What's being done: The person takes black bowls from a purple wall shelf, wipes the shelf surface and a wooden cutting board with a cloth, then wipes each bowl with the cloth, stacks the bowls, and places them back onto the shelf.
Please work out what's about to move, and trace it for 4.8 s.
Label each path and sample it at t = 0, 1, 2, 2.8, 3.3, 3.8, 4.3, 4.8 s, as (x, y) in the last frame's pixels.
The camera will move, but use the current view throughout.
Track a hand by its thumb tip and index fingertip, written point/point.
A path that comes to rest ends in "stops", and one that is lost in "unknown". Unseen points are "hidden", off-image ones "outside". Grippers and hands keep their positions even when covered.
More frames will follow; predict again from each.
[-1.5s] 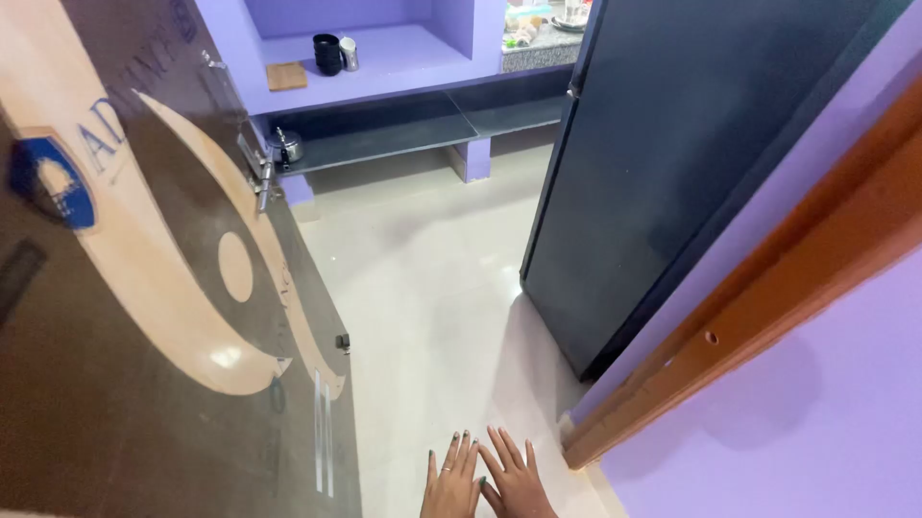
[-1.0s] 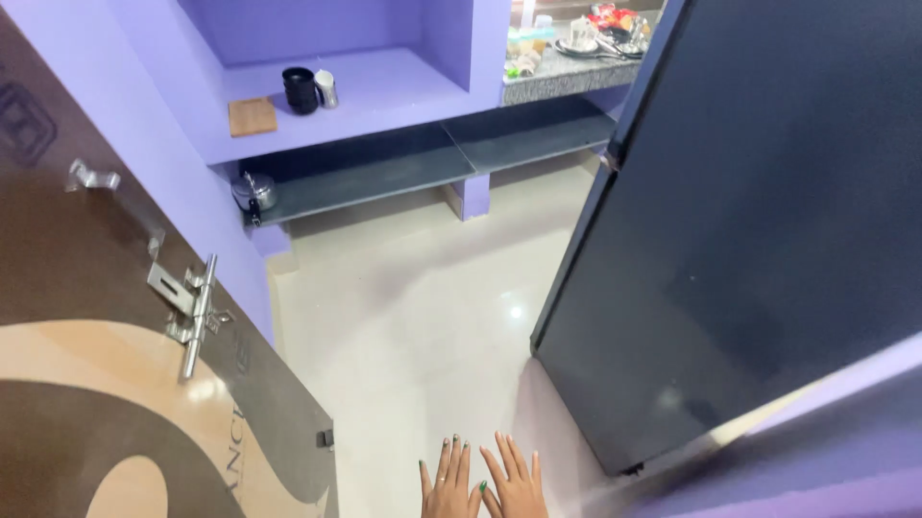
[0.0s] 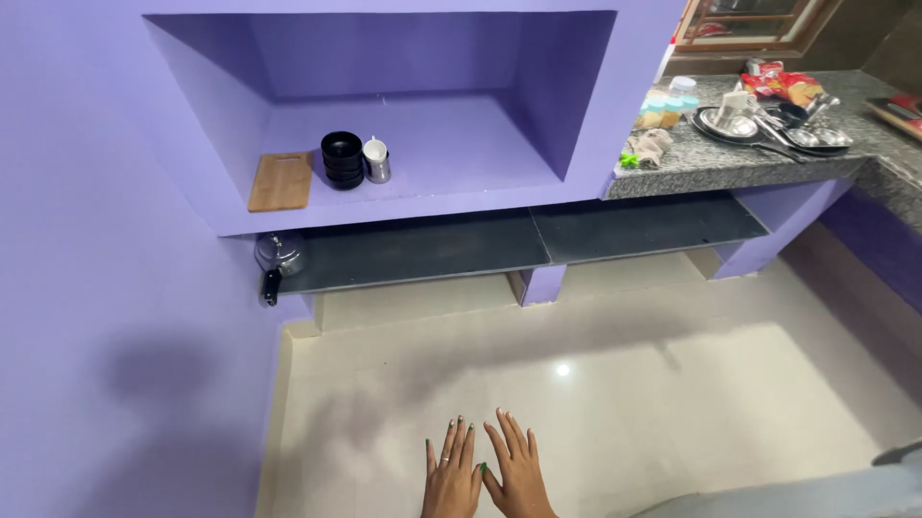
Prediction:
white mug nested in steel cup: (376, 160) (376, 160) (376, 157) (416, 177) (510, 222) (645, 213) (782, 209) (819, 166)
left hand: (480, 466)/(468, 429) (404, 260)/(398, 240) (388, 184)/(367, 168) (416, 211)/(411, 196) (497, 258)/(499, 239) (627, 244)/(628, 218) (771, 231)/(773, 212) (813, 183)/(805, 166)
right hand: (484, 468)/(487, 425) (409, 256)/(399, 228) (381, 190)/(390, 156) (412, 195)/(429, 175) (497, 233)/(525, 220) (627, 235)/(661, 222) (755, 234)/(794, 232) (795, 193)/(823, 182)

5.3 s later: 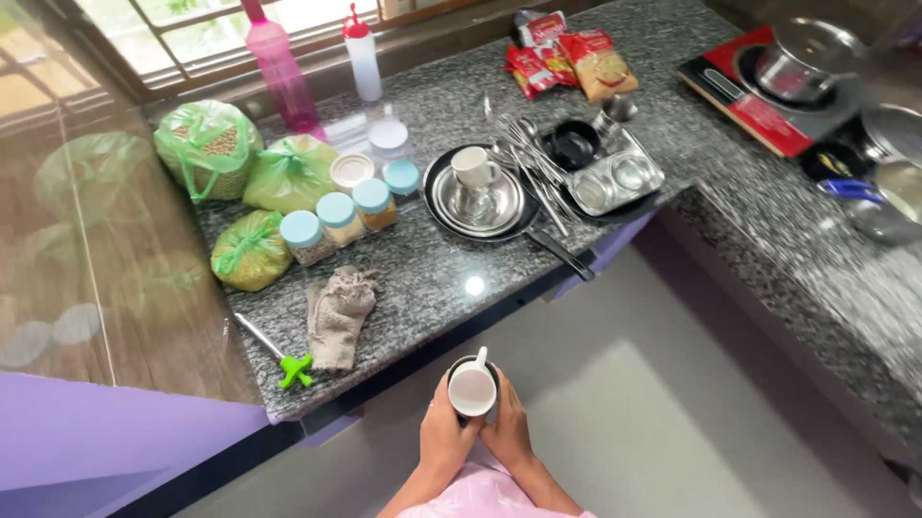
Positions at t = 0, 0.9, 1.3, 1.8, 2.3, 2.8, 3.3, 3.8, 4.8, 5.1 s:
white mug nested in steel cup: (473, 390) (421, 248) (420, 234) stops
left hand: (482, 408)/(455, 367) (431, 261)/(398, 239) (436, 290)/(399, 269) (296, 478)/(249, 472) outside outside outside outside outside outside
right hand: (475, 407)/(493, 366) (429, 266)/(436, 225) (429, 295)/(436, 267) (302, 474)/(261, 457) outside outside outside outside outside outside

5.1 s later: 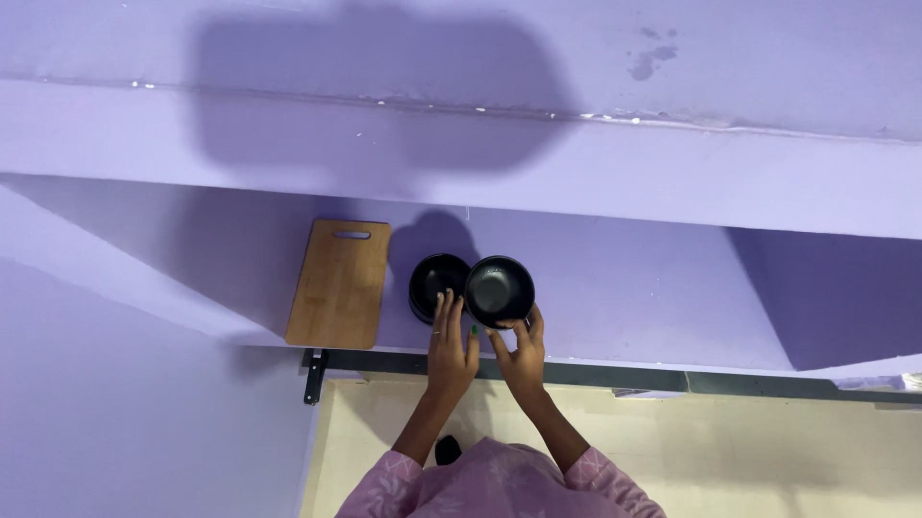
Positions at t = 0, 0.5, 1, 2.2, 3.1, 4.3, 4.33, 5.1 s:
black bowl: (500, 291) (538, 347) (744, 461) outside outside outside stops
left hand: (471, 331)/(458, 298) (523, 370)/(496, 335) (702, 467)/(691, 420) outside outside outside outside outside
right hand: (487, 330)/(498, 318) (523, 388)/(536, 376) (702, 490)/(749, 486) outside outside outside outside outside/(619, 516)

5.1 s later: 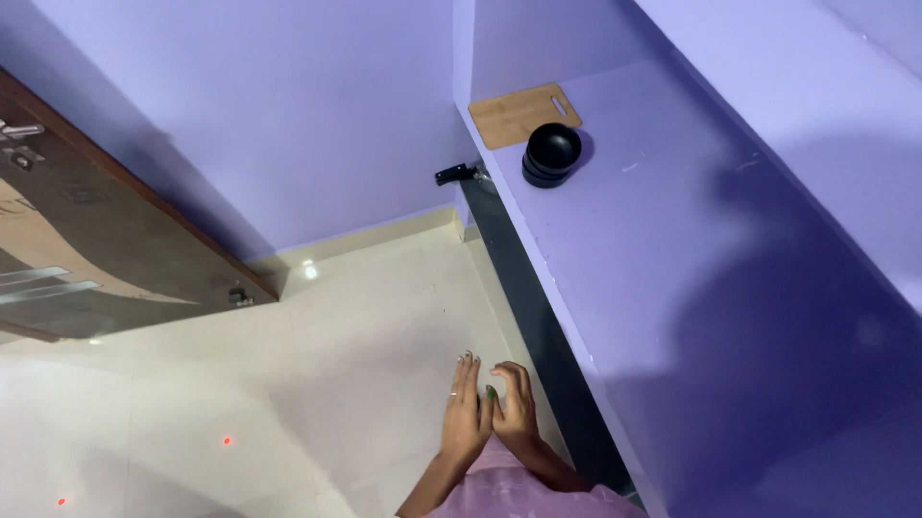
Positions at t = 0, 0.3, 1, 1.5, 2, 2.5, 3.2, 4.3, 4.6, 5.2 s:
black bowl: (553, 148) (553, 148) (553, 148) (580, 178) (615, 312) outside outside outside outside outside
left hand: (487, 393)/(475, 361) (485, 294)/(471, 264) (545, 201)/(539, 162) (563, 208)/(561, 153) (583, 339)/(611, 276) outside outside outside outside outside
right hand: (493, 391)/(495, 370) (489, 292)/(495, 270) (545, 211)/(595, 208) (549, 205)/(609, 208) (571, 320)/(629, 363) outside outside outside outside outside

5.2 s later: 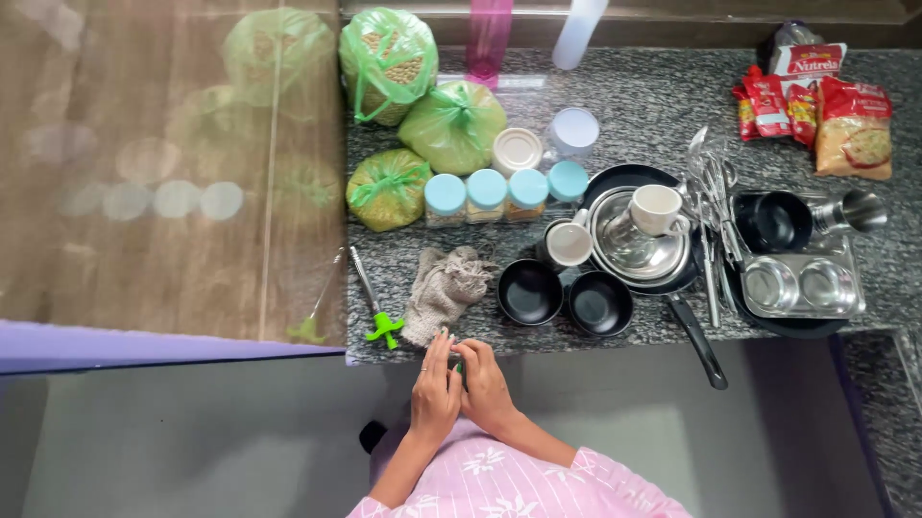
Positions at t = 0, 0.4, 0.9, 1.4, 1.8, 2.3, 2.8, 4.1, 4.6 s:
black bowl: outside outside outside outside outside outside outside (342, 505) (535, 399)
left hand: (453, 371)/(445, 337) (273, 441)/(251, 420) outside outside outside outside outside (340, 504)/(359, 446) (520, 410)/(521, 352)
right hand: (450, 375)/(456, 346) (285, 449)/(264, 425) outside outside outside outside outside (323, 502)/(348, 513) (499, 412)/(528, 415)

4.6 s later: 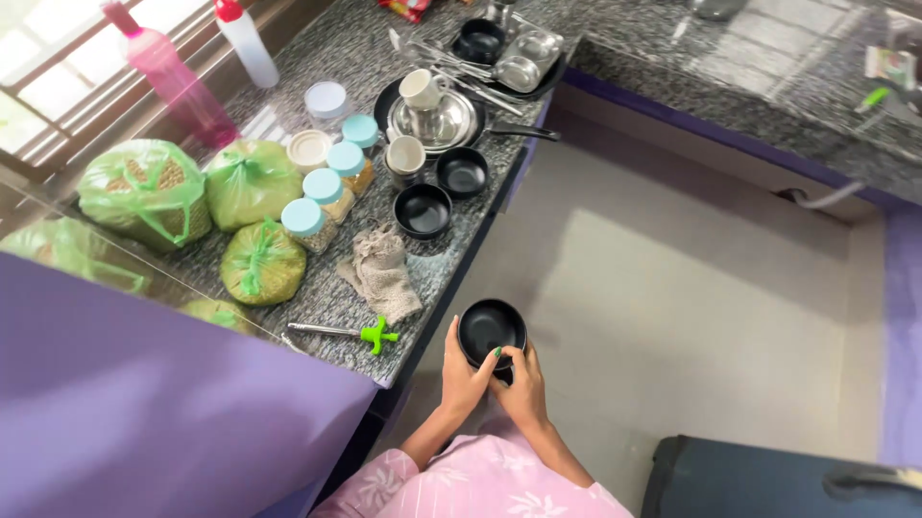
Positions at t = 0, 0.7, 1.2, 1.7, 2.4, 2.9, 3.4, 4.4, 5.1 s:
black bowl: (491, 332) (420, 260) (376, 251) (364, 229) (343, 230) stops
beige knitted cloth: (380, 270) (380, 270) (332, 285) (324, 276) (304, 272) (298, 263) (310, 242) outside (185, 515)
left hand: (495, 353)/(453, 318) (418, 282)/(386, 282) (381, 281)/(348, 290) (379, 260)/(351, 268) (383, 268)/(352, 269) (364, 298)/(330, 310) (362, 309)/(318, 336) outside outside
right hand: (486, 371)/(504, 349) (439, 294)/(444, 272) (393, 281)/(399, 260) (379, 262)/(379, 225) (378, 276)/(357, 256) (312, 274)/(289, 273) (336, 238)/(317, 226) outside outside/(189, 481)

